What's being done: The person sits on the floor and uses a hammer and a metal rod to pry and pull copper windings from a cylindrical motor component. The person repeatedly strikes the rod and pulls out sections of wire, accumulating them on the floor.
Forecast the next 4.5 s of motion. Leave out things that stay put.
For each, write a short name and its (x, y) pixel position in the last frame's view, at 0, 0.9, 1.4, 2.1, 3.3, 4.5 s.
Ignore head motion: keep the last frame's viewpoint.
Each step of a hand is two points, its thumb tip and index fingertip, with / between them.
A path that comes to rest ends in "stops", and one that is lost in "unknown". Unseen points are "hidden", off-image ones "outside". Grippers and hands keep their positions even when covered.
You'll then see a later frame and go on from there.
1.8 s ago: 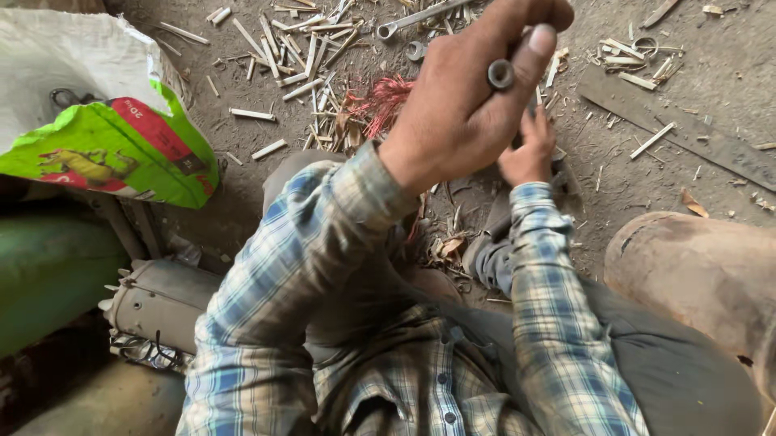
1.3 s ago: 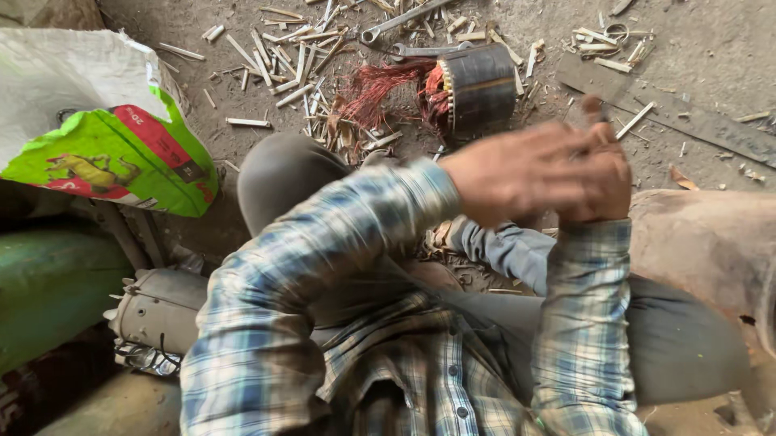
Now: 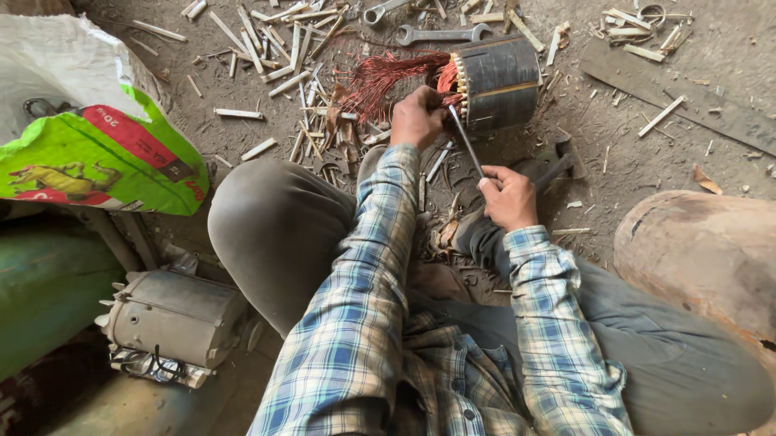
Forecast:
thin metal rod: (468, 145) (465, 142) (464, 131) (465, 130) (465, 122) (485, 119)
metal hammer: (552, 173) (552, 173) (552, 173) (552, 173) (562, 161) (504, 112)
left hand: (443, 109)/(440, 98) (452, 114)/(437, 104) (455, 120)/(441, 111) (477, 133)/(467, 136) (519, 170)/(513, 152) (533, 154)/(539, 151)
right hand: (482, 180)/(482, 169) (477, 176)/(476, 170) (470, 148)/(474, 145) (484, 144)/(486, 131) (554, 152)/(575, 151) (491, 151)/(509, 135)

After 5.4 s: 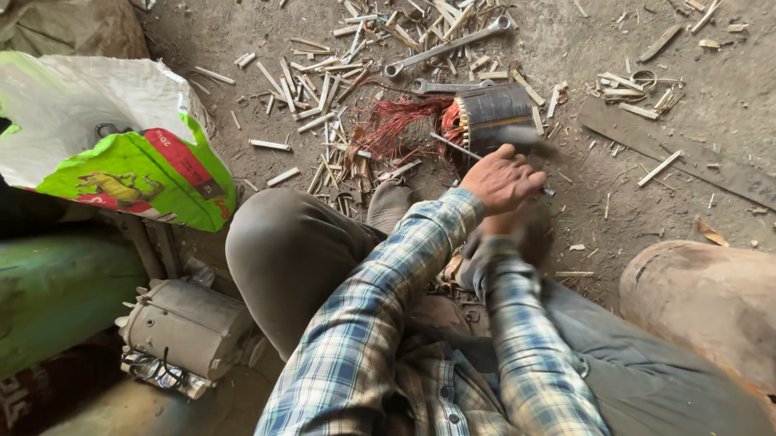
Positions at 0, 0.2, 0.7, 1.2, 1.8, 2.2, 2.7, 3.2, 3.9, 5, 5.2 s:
thin metal rod: (485, 161) (474, 168) (472, 179) (476, 191) (366, 196) (333, 187) (170, 103) (294, 125) (399, 145) (494, 180) (484, 183)
metal hammer: (509, 148) (469, 148) (432, 160) (516, 152) (550, 224) stops
left hand: (527, 183)/(525, 184) (521, 185)/(518, 182) (516, 189)/(507, 190) (547, 206)/(549, 194) (417, 188)/(413, 189) (388, 183)/(384, 184) (298, 76)/(265, 75) (424, 130)/(417, 129) (439, 144)/(427, 152) (465, 278)/(476, 271) (457, 223)/(473, 214)
right hand: (521, 187)/(544, 182) (486, 183)/(506, 173) (494, 191)/(515, 184) (504, 191)/(528, 186) (527, 222)/(550, 216) (529, 225)/(553, 225) (524, 226)/(550, 220) (511, 194)/(559, 167) (466, 173)/(504, 113) (487, 200)/(480, 191) (493, 209)/(496, 198)

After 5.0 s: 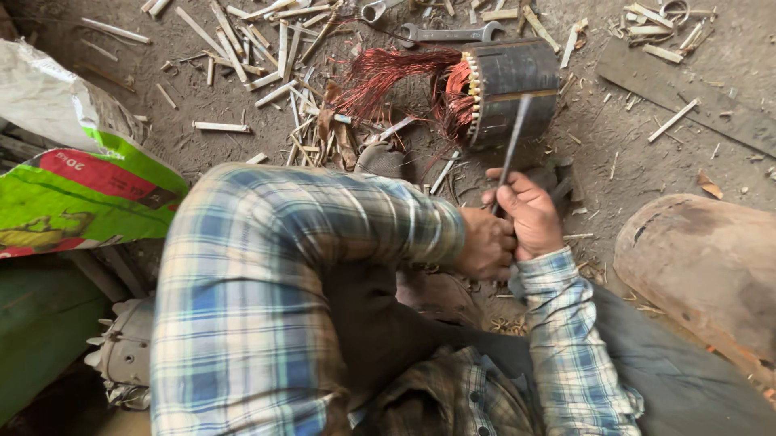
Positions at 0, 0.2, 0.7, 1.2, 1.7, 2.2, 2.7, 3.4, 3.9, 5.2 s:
thin metal rod: (508, 160) (490, 156) (483, 153) (470, 141) (473, 141) (474, 144) (480, 152) (472, 136) (470, 118) (464, 122)
left hand: (478, 273)/(489, 264) (466, 213)/(482, 200) (426, 136)/(452, 77) (435, 131)/(457, 75) (437, 127)/(458, 77) (443, 109)/(456, 88) (434, 111)/(457, 91) (426, 115)/(438, 55) (466, 169)/(490, 144) (503, 189)/(486, 191)
right hand: (501, 186)/(490, 173) (502, 188)/(504, 172) (498, 178)/(495, 168) (477, 162)/(478, 154) (482, 160)/(486, 154) (472, 153)/(482, 157) (473, 159)/(491, 168) (482, 162)/(494, 184) (492, 172)/(504, 153) (545, 200)/(576, 174)

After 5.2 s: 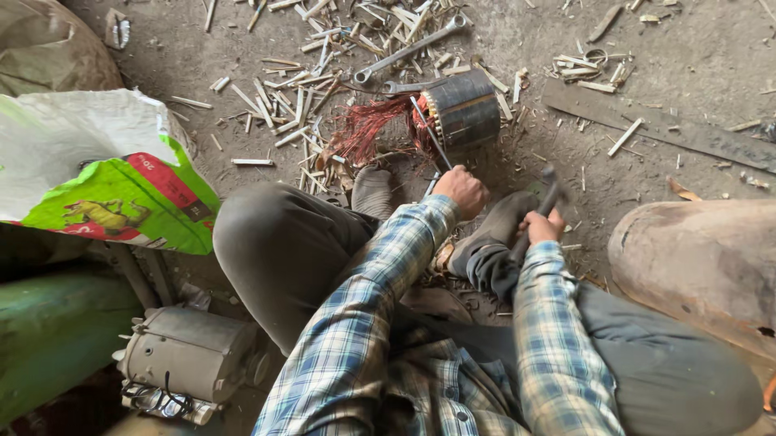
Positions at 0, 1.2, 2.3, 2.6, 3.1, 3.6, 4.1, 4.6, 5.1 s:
thin metal rod: (438, 145) (430, 158) (420, 178) (420, 178) (415, 178) (415, 184) (412, 184) (464, 198) (559, 185)
metal hammer: (543, 208) (477, 186) (458, 199) (523, 177) (455, 202) (461, 198) (459, 199) (550, 200) hidden
left hand: (479, 198)/(466, 203) (471, 218)/(467, 216) (466, 234)/(462, 234) (473, 221)/(466, 226) (465, 230)/(457, 235) (460, 238)/(454, 239) (460, 234)/(454, 234) (518, 263)/(515, 261) (503, 246)/(559, 258)
right hand: (524, 212)/(550, 189) (476, 186)/(469, 166) (456, 208)/(458, 182) (516, 185)/(528, 152) (458, 208)/(457, 184) (464, 201)/(462, 178) (459, 204)/(458, 183) (540, 188)/(544, 181) (574, 161)/(558, 147)

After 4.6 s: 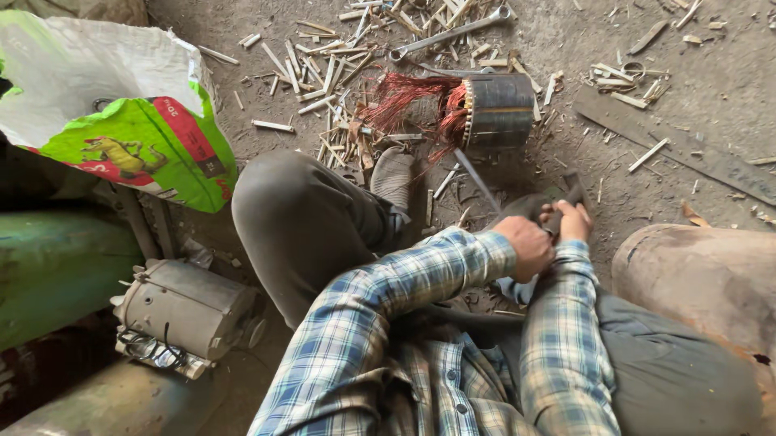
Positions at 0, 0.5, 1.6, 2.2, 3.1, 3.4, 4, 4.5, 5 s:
thin metal rod: (485, 191) (586, 191) (518, 113) stops
metal hammer: (565, 206) hidden (568, 189) stops
cylindrical motor stator with copper windings: (496, 111) (496, 111) (494, 97) (495, 99) (495, 93) (495, 95) (496, 99) (496, 104) (496, 106)
bunch of copper wire strands: hidden hidden (452, 156) (425, 192) (431, 169) (425, 179) (442, 154) (430, 165) (428, 167)
left hand: (529, 263)/(525, 260) (522, 243)/(577, 262) (449, 153)/(443, 159) (392, 172)/(390, 190) (455, 126)/(454, 122) (455, 127)/(452, 125) (435, 147)/(437, 143) (404, 152)/(398, 166) (372, 152)/(379, 166)
right hand: (558, 193)/(562, 187) (604, 169)/(589, 153) (510, 89)/(508, 86) (511, 90)/(509, 87) (505, 86)/(507, 77) (506, 86)/(507, 76) (506, 88)/(509, 79) (512, 92)/(512, 81) (513, 91)/(511, 80)

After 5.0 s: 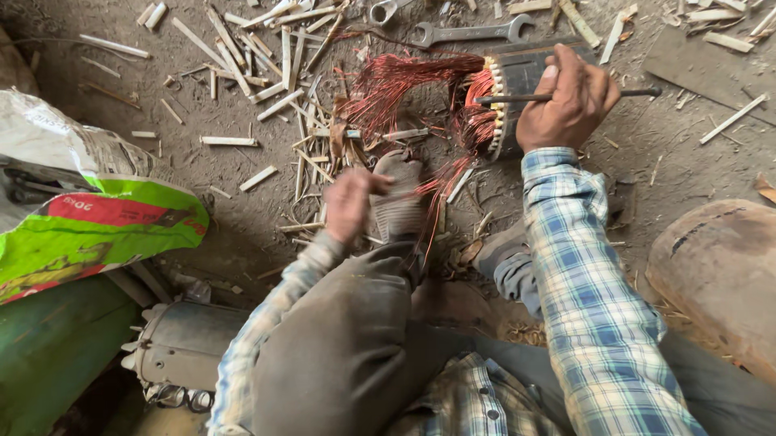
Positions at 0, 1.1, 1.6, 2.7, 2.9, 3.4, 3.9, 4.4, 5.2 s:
thin metal rod: (567, 96) (490, 193) hidden (562, 114) (549, 103) (577, 116) (508, 149) (505, 147) (501, 143)
bunch of copper wire strands: (439, 185) (443, 171) hidden (437, 163) (451, 140) (467, 130) (462, 155) stops
right hand: (560, 69)/(558, 47) (493, 189)/(490, 176) (530, 228)/(523, 214) (567, 79)/(571, 62) (546, 68)/(548, 46) (564, 110)/(584, 84) (518, 171)/(518, 154) (514, 171)/(510, 161) (500, 152)/(531, 145)

